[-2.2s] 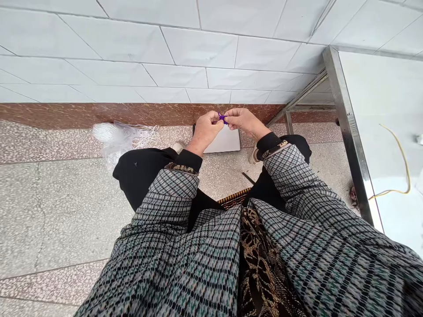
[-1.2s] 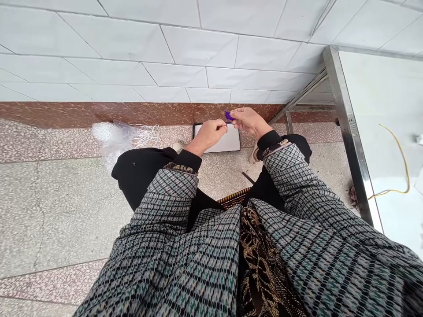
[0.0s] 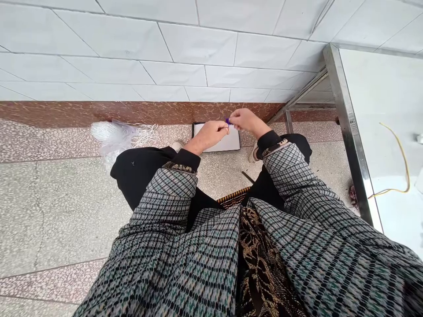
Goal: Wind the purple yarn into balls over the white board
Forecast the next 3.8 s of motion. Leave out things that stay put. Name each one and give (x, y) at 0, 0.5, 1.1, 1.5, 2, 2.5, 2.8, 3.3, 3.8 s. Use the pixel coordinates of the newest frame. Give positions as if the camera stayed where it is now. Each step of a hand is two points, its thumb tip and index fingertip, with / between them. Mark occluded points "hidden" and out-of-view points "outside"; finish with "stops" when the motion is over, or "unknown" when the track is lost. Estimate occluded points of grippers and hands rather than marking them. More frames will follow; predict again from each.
small purple yarn ball: (228, 122) (229, 126) (220, 147) (217, 130) (222, 142) (224, 153) (224, 133) (227, 146) (225, 139)
left hand: (225, 131)/(225, 136) (224, 128)/(223, 133) (213, 140)/(214, 144) (217, 148)/(217, 152) (219, 147)/(219, 151) (218, 147)/(217, 151) (224, 150)/(224, 154) (222, 145)/(222, 149) (220, 144)/(221, 148)
right hand: (226, 124)/(231, 122) (228, 129)/(231, 127) (222, 148)/(225, 146) (216, 132)/(220, 133) (223, 143)/(226, 144) (224, 153)/(225, 152) (222, 135)/(226, 136) (227, 149)/(228, 147) (223, 140)/(226, 139)

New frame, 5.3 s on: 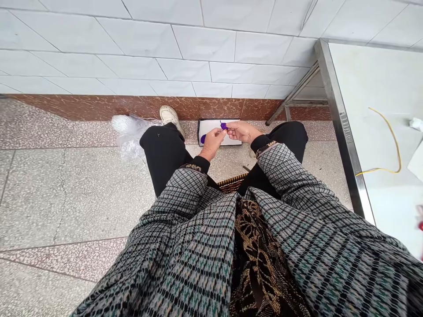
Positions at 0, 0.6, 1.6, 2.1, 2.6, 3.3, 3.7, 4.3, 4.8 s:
small purple yarn ball: (224, 127) (221, 130) (227, 134) (229, 135) (227, 138) (227, 129) (229, 137) (227, 135) (229, 123)
left hand: (226, 130)/(223, 134) (222, 131)/(223, 134) (226, 135)/(221, 139) (224, 138)/(225, 141) (225, 139)/(224, 142) (229, 142)/(229, 145) (225, 138)/(225, 142) (223, 139)/(224, 142) (228, 142)/(228, 145)
right hand: (224, 126)/(226, 127) (223, 130)/(223, 128) (223, 136)/(226, 135) (225, 138)/(228, 136) (224, 142)/(227, 139) (225, 130)/(228, 130) (227, 140)/(229, 137) (225, 138)/(228, 136) (229, 122)/(231, 122)

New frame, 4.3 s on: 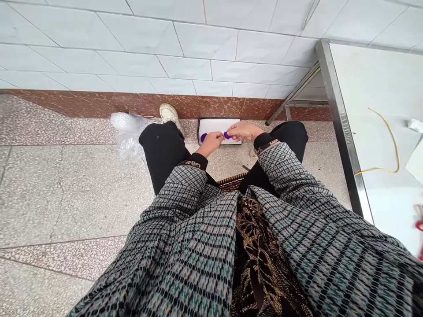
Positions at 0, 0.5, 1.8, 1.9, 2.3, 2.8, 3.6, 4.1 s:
small purple yarn ball: (227, 135) (230, 122) (228, 128) (228, 126) (228, 141) (227, 131) (227, 128) (230, 137)
right hand: (225, 137)/(228, 136) (229, 121)/(232, 122) (225, 129)/(228, 128) (225, 128)/(228, 127) (226, 145)/(228, 141) (224, 132)/(228, 130) (227, 129)/(227, 127) (228, 140)/(229, 139)

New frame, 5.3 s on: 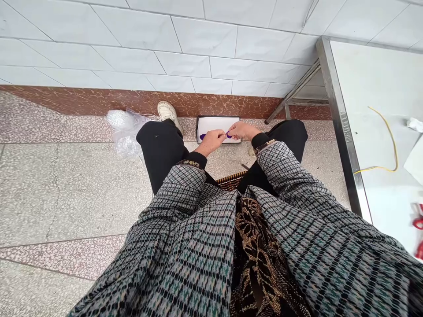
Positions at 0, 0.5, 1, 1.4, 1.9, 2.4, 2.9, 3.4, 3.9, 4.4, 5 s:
small purple yarn ball: (229, 135) (228, 141) (225, 123) (228, 130) (217, 133) (229, 101) (226, 92) (226, 103) (232, 93) (225, 103) (230, 92)
left hand: (225, 137)/(224, 140) (223, 138)/(222, 141) (226, 138)/(226, 142) (223, 134)/(223, 138) (215, 130)/(213, 134) (225, 115)/(223, 120) (224, 93)/(219, 99) (227, 101)/(220, 106) (228, 97)/(225, 103) (224, 104)/(222, 110) (228, 107)/(224, 113)
right hand: (227, 138)/(228, 135) (225, 145)/(228, 141) (224, 122)/(225, 122) (226, 132)/(229, 128) (215, 136)/(216, 133) (224, 102)/(231, 101) (223, 92)/(226, 85) (224, 105)/(226, 100) (229, 96)/(232, 91) (223, 104)/(225, 99) (226, 91)/(230, 87)

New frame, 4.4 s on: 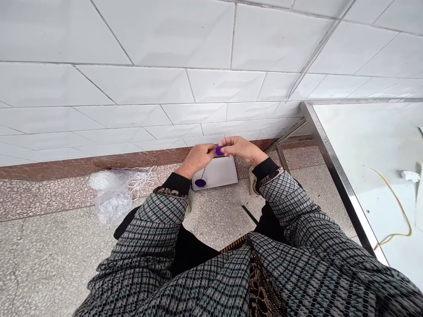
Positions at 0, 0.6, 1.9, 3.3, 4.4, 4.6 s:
small purple yarn ball: (219, 151) (223, 140) (223, 150) (224, 146) (222, 157) (224, 151)
right hand: (217, 153)/(219, 148) (219, 139)/(222, 136) (222, 154)/(222, 149) (219, 147)/(223, 142) (221, 160)/(219, 150) (223, 155)/(221, 148)

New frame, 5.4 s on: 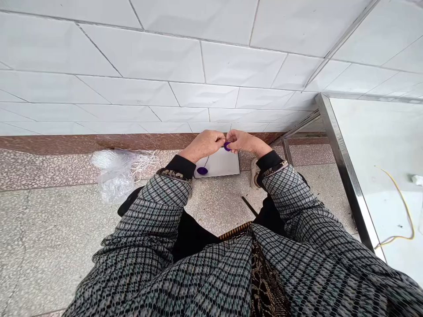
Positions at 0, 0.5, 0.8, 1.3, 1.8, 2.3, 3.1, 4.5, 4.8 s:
small purple yarn ball: (227, 146) (229, 134) (228, 147) (229, 129) (228, 145) (228, 132) (231, 130) (229, 148) (231, 133)
left hand: (222, 142)/(219, 148) (228, 148)/(226, 153) (221, 139)/(220, 145) (227, 142)/(223, 148) (221, 140)/(220, 146) (226, 144)/(224, 150) (226, 145)/(224, 151) (223, 140)/(221, 146) (227, 138)/(225, 145)
right hand: (227, 151)/(226, 141) (224, 134)/(227, 130) (226, 150)/(226, 145) (225, 129)/(230, 126) (228, 150)/(226, 144) (224, 131)/(230, 129) (228, 128)/(231, 127) (229, 150)/(227, 140) (229, 132)/(231, 128)

